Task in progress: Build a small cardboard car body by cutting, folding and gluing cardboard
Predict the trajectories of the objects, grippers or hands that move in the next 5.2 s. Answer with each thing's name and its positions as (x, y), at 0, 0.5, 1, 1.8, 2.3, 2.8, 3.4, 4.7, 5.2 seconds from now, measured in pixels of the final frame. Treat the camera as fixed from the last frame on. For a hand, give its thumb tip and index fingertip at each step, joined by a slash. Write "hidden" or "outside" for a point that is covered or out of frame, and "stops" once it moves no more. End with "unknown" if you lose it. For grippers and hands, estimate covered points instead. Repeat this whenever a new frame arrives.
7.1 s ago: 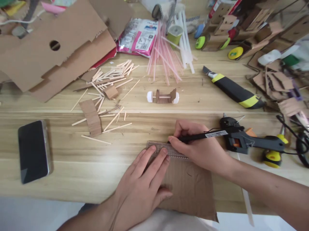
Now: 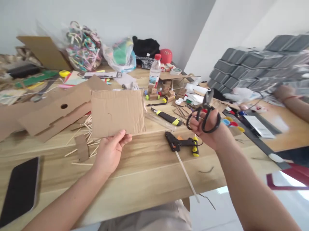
square cardboard sheet: (118, 114) (122, 106) (136, 99) (140, 102) (140, 103) (139, 104) (142, 106) stops
black-handled scissors: (205, 112) (153, 145) (157, 135) (157, 136) (156, 137) (155, 136) (158, 135) stops
left hand: (130, 130)/(123, 133) (134, 117)/(129, 121) (148, 112)/(143, 116) (150, 116)/(144, 120) (150, 117)/(144, 121) (150, 115)/(143, 121) (146, 115)/(141, 125) (146, 117)/(143, 126) (149, 115)/(143, 128)
right hand: (204, 104)/(192, 118) (148, 143)/(143, 149) (153, 131)/(149, 138) (154, 132)/(151, 139) (146, 132)/(152, 141) (143, 133)/(150, 141) (155, 126)/(153, 140) (161, 125)/(152, 142) (160, 124)/(154, 140)

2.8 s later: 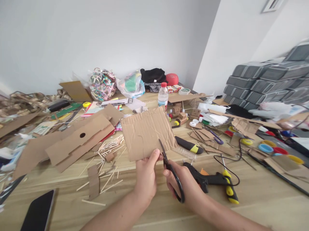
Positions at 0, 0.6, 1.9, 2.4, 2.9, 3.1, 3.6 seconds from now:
square cardboard sheet: (148, 133) (152, 135) (154, 137) (153, 138) (154, 138) stops
black-handled scissors: (169, 169) (174, 169) (176, 172) (177, 171) (175, 170) (178, 170) (177, 168)
left hand: (160, 147)/(154, 151) (157, 146)/(152, 157) (157, 148)/(154, 158) (159, 147)/(154, 161) (158, 149)/(154, 164) stops
right hand: (155, 166)/(164, 176) (168, 162)/(168, 176) (175, 162)/(167, 179) (173, 161)/(169, 177) (171, 163)/(168, 175) (173, 162)/(170, 175) (172, 160)/(172, 175)

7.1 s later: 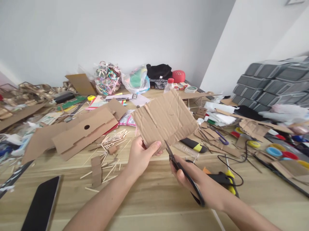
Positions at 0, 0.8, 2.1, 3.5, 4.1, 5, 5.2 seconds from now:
square cardboard sheet: (165, 120) (169, 123) (175, 127) (184, 136) (183, 134) (198, 119) (204, 135)
black-handled scissors: (180, 170) (179, 170) (177, 172) (177, 167) (178, 166) (201, 157) (203, 148)
left hand: (168, 140)/(156, 144) (170, 143)/(158, 145) (167, 140)/(148, 152) (169, 147)/(156, 157) (173, 144)/(157, 156) (190, 131)/(175, 136) (195, 129)/(180, 134)
right hand: (175, 171)/(174, 175) (173, 169)/(179, 177) (164, 170)/(175, 178) (169, 164)/(175, 175) (167, 161)/(179, 174) (186, 142)/(191, 155) (198, 138)/(193, 154)

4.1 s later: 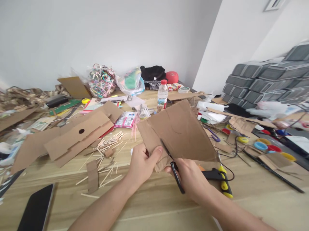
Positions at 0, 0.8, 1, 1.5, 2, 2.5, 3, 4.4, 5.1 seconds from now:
square cardboard sheet: (176, 133) (189, 119) (196, 133) stops
black-handled scissors: (173, 165) (194, 155) (195, 146) (189, 148) (191, 152) (188, 152) (210, 137) (180, 165) (176, 165)
narrow cardboard strip: hidden (172, 125) (175, 124) (163, 131) (158, 140) (157, 146) (146, 141) (158, 151) (165, 156)
left hand: (167, 144)/(152, 156) (183, 130)/(169, 136) (187, 128)/(174, 133) (179, 139)/(167, 141) (174, 144)/(167, 145) (171, 146)/(162, 145) (158, 138)/(149, 138) (162, 139)/(154, 139) (171, 147)/(161, 146)
right hand: (162, 161)/(175, 173) (179, 141)/(185, 154) (189, 137)/(186, 152) (172, 150)/(177, 155) (171, 156)/(180, 158) (169, 158)/(181, 164) (186, 136)/(194, 150) (169, 167)/(175, 167) (170, 165)/(178, 169)

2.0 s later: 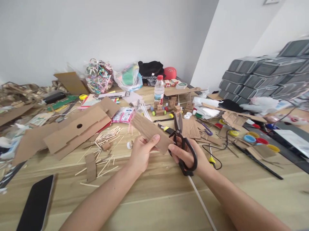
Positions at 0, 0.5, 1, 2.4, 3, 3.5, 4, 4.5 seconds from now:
black-handled scissors: (181, 142) (178, 143) (200, 129) (171, 155) (170, 157) (170, 156) (172, 156) (185, 138)
narrow cardboard strip: (152, 133) (151, 138) (141, 134) (151, 142) (157, 147) (160, 153) stops
left hand: (165, 135)/(160, 137) (163, 138)/(156, 137) (153, 131)/(144, 132) (154, 131)/(148, 132) (163, 138)/(155, 138) (167, 145)/(157, 144) (169, 149)/(158, 148) (165, 142)/(159, 143)
right hand: (162, 146)/(171, 149) (161, 148)/(172, 154) (177, 129)/(185, 142) (160, 157)/(168, 157) (164, 157)/(171, 160) (164, 156)/(172, 158) (162, 154)/(175, 159) (179, 135)/(174, 146)

